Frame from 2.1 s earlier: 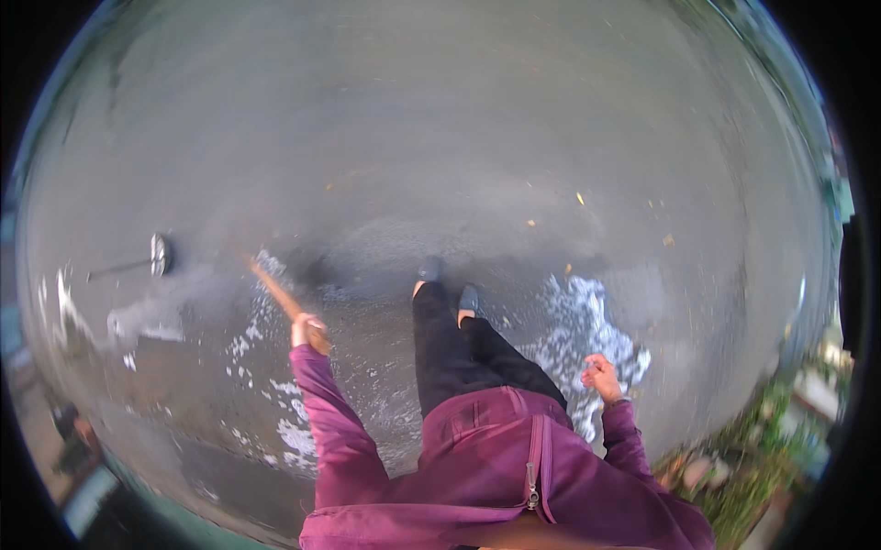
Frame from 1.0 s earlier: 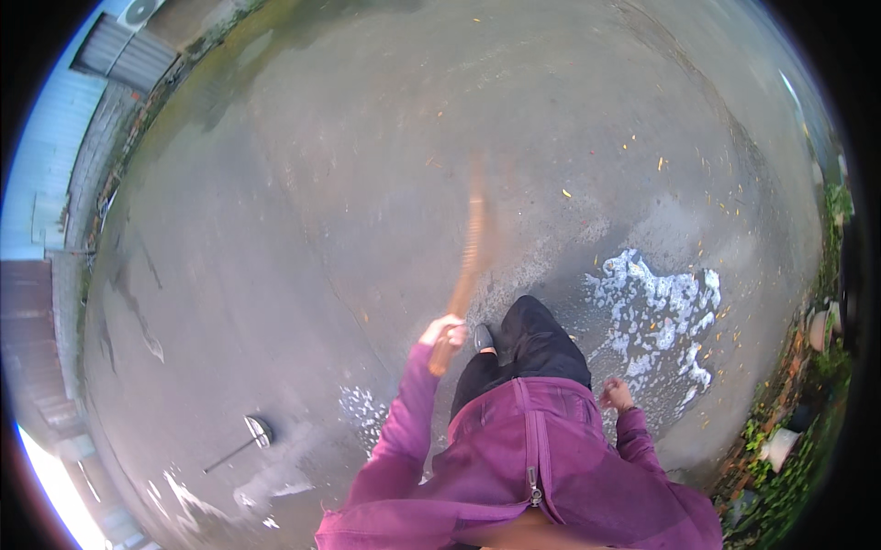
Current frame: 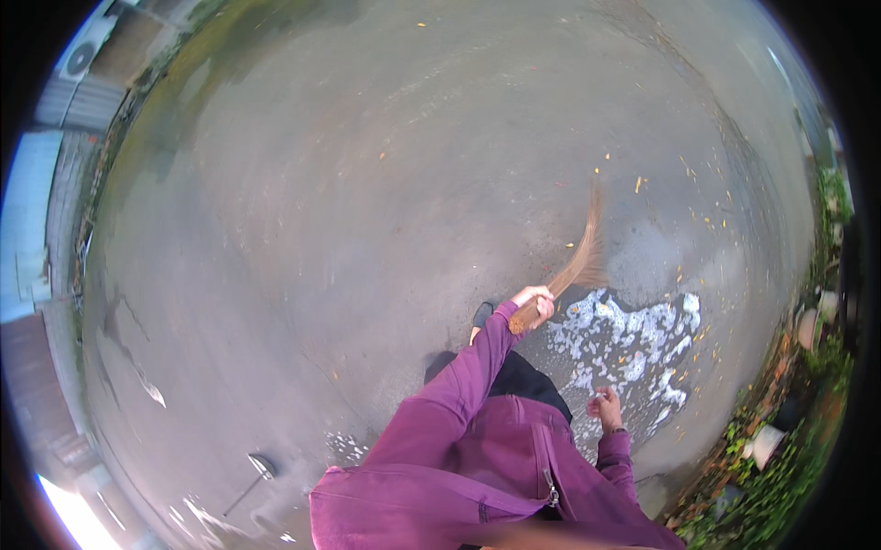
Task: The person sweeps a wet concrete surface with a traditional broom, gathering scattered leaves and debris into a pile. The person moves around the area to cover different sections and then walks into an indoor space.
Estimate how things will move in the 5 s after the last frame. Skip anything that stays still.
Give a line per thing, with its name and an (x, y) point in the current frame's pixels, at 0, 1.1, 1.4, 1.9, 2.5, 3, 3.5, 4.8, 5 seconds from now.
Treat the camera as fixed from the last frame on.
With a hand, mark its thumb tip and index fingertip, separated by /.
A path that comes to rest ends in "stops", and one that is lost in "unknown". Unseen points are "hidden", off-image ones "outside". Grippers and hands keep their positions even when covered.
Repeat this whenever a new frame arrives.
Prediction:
brown straw broom: (575, 264) (504, 169) (536, 118) (537, 133) (667, 159) (607, 111) (715, 179) (704, 119) (712, 104)
left hand: (549, 295)/(547, 299) (495, 225)/(485, 217) (489, 133)/(486, 138) (536, 182)/(534, 184) (641, 151)/(646, 166) (608, 149)/(603, 152) (697, 174)/(694, 171) (688, 113)/(693, 124) (693, 91)/(701, 108)
right hand: (599, 399)/(597, 390) (590, 277)/(586, 266) (606, 320)/(603, 311) (608, 373)/(604, 368) (637, 348)/(633, 344) (612, 362)/(607, 359) (647, 274)/(640, 275) (701, 264)/(695, 264) (714, 240)/(708, 242)

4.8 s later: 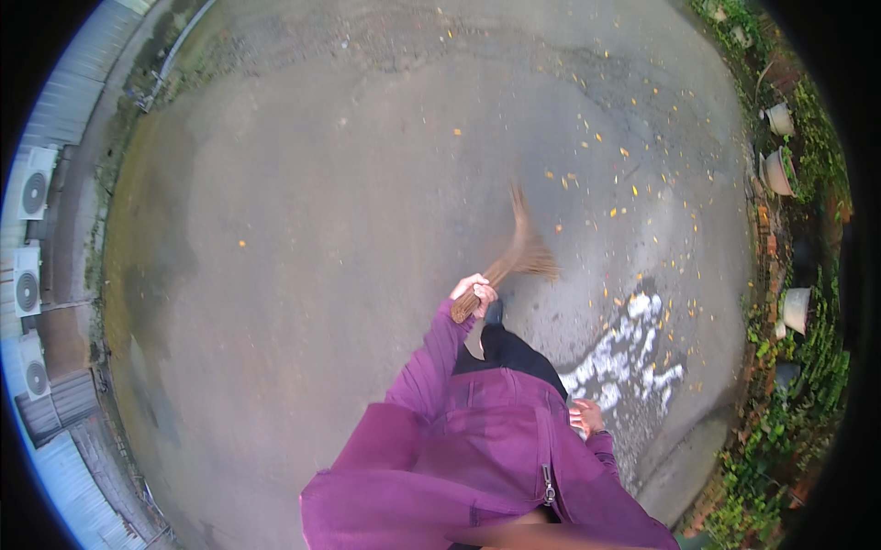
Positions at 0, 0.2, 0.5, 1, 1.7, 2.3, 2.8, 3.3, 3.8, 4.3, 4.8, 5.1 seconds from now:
brown straw broom: (512, 257) (510, 241) (356, 245) (216, 278) (307, 148) (357, 128) (584, 141) (550, 148) (631, 210) (628, 259) (441, 280) (526, 242)
left hand: (482, 283)/(496, 289) (467, 264)/(494, 270) (351, 275)/(356, 276) (238, 278)/(240, 281) (272, 199)/(278, 203) (376, 164)/(374, 167) (545, 145)/(540, 147) (536, 178)/(531, 180) (584, 171)/(580, 164) (579, 210)/(583, 207) (472, 220)/(467, 226) (543, 196)/(541, 199)
right hand: (578, 405)/(574, 401) (594, 357)/(590, 355) (578, 324)/(575, 325) (509, 260)/(510, 261) (455, 208)/(453, 206) (551, 315)/(549, 316) (547, 305)/(544, 301) (472, 329)/(474, 326) (441, 244)/(444, 248) (391, 226)/(398, 239) (472, 237)/(477, 234) (534, 209)/(534, 203)

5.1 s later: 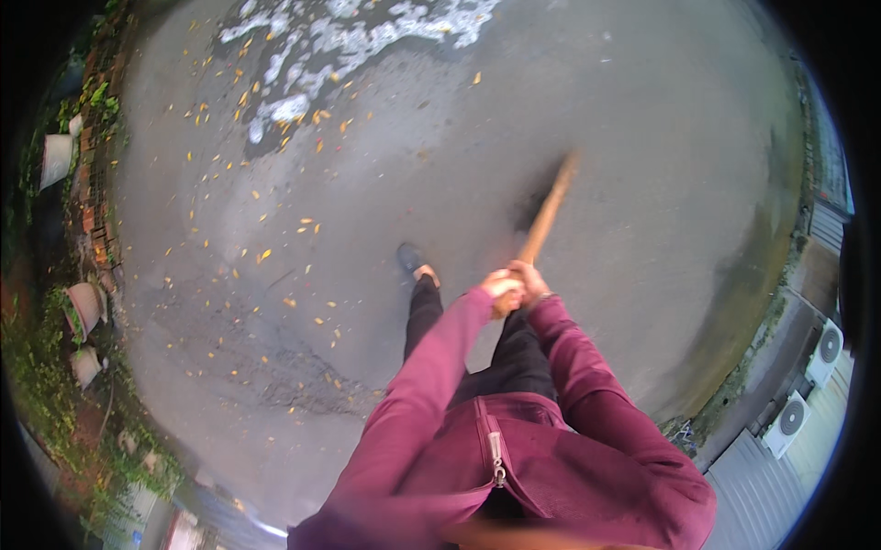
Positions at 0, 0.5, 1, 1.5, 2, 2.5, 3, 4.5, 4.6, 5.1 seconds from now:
brown straw broom: (542, 227) (367, 218) (380, 186) (539, 129) (546, 144) (455, 49) (670, 213) (467, 16) (419, 4) outside
left hand: (522, 284)/(520, 278) (398, 336)/(387, 313) (383, 257)/(382, 254) (511, 247)/(502, 211) (334, 387)/(327, 379) (301, 218)/(296, 199) (248, 216)/(257, 212) (236, 206)/(239, 194) (242, 194)/(247, 181) (284, 67)/(289, 60)
right hand: (513, 263)/(510, 269) (374, 311)/(376, 310) (371, 252)/(377, 254) (527, 206)/(523, 207) (504, 179)/(514, 181) (478, 160)/(478, 163) (628, 198)/(627, 199) (455, 73)/(467, 77) (420, 58)/(425, 65) outside

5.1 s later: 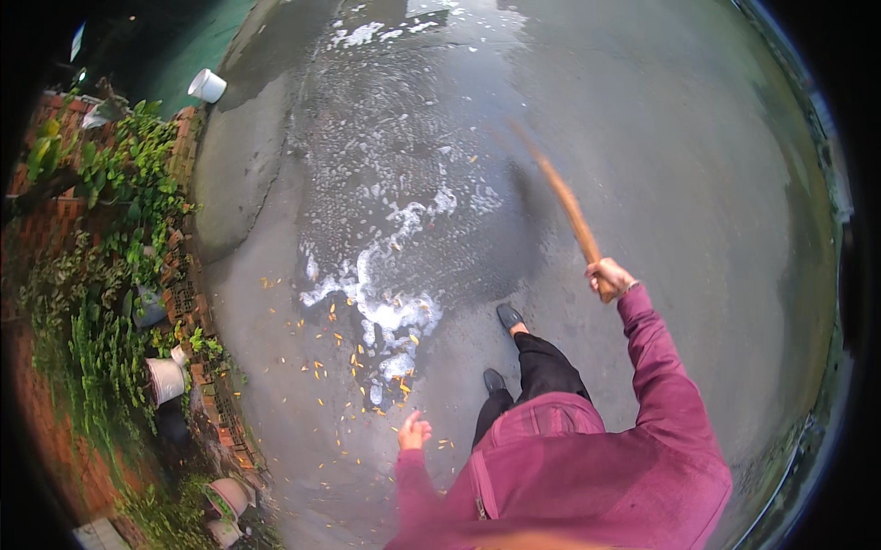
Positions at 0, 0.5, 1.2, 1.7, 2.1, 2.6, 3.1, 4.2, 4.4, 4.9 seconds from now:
brown straw broom: (573, 210) (477, 245) (499, 169) (445, 348) (367, 412) (428, 236) (366, 333) (316, 342) (290, 351) (337, 166)
left hand: (420, 427)/(417, 414) (464, 507)/(460, 500) (448, 488)/(443, 477) (454, 505)/(449, 495) (452, 528)/(447, 521) (441, 501)/(436, 493) (422, 497)/(419, 490) (462, 504)/(461, 499) (395, 474)/(388, 468) (359, 425)/(358, 418)
right hand: (587, 271)/(588, 271) (507, 312)/(514, 298) (528, 223)/(527, 224) (469, 403)/(475, 395) (434, 428)/(439, 425) (443, 276)/(447, 275) (402, 380)/(408, 371) (357, 353)/(362, 349) (335, 354)/(340, 354) (358, 216)/(361, 215)

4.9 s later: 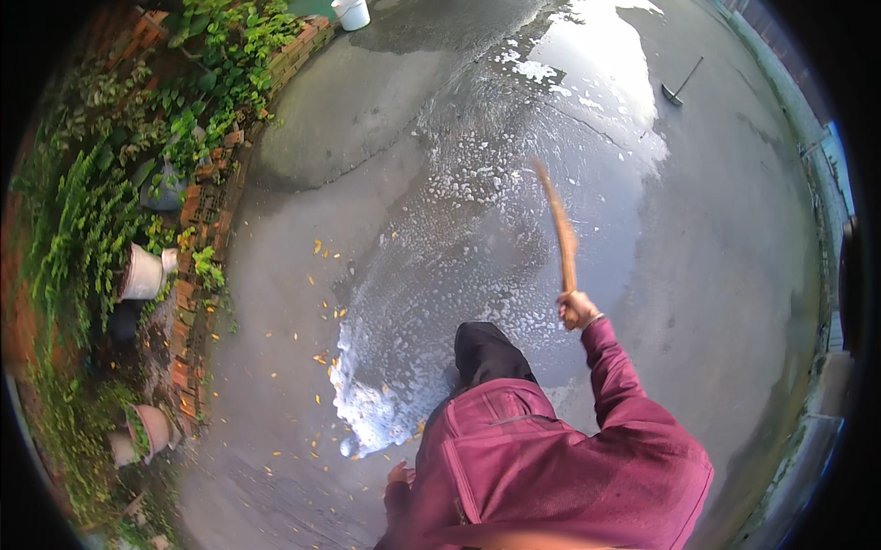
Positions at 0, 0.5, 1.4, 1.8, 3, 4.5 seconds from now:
brown straw broom: (564, 236) (517, 204) (476, 167) (377, 265) (316, 346) (331, 189)
left hand: (407, 467)/(403, 458) (388, 409)/(384, 400) (428, 419)/(420, 414) (440, 422)/(430, 418) (416, 452)/(411, 445) (346, 396)/(343, 393)
right hand: (560, 298)/(560, 297) (519, 259)/(530, 254) (492, 218)/(495, 218) (434, 277)/(439, 280) (364, 340)/(369, 336) (377, 215)/(381, 213)

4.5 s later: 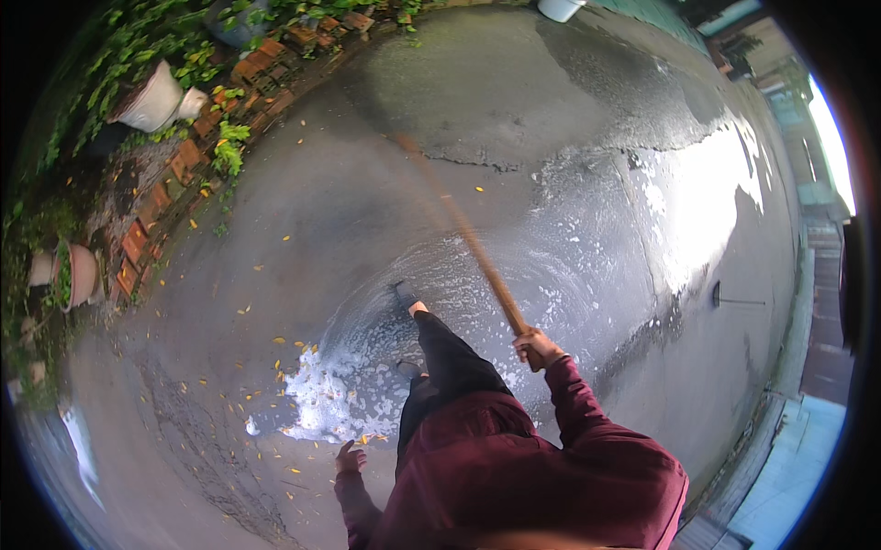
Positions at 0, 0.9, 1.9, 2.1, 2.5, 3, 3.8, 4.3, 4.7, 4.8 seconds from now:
brown straw broom: (478, 252) (403, 188) (420, 174) (459, 136) (365, 191) (376, 142) (361, 88) (268, 172) (359, 53) (365, 42)
left hand: (356, 450)/(350, 440) (323, 383)/(321, 369) (274, 342)/(275, 328) (271, 326)/(273, 314) (280, 404)/(281, 396) (272, 336)/(272, 324) (263, 283)/(265, 275) (310, 334)/(310, 327) (307, 284)/(307, 279) (326, 307)/(326, 300)
right hand: (513, 341)/(515, 336) (449, 252)/(453, 252) (456, 243)/(460, 242) (472, 202)/(475, 203) (395, 245)/(403, 246) (399, 193)/(405, 196) (368, 135)/(372, 138) (342, 166)/(347, 164) (395, 82)/(398, 83) (367, 73)/(369, 74)

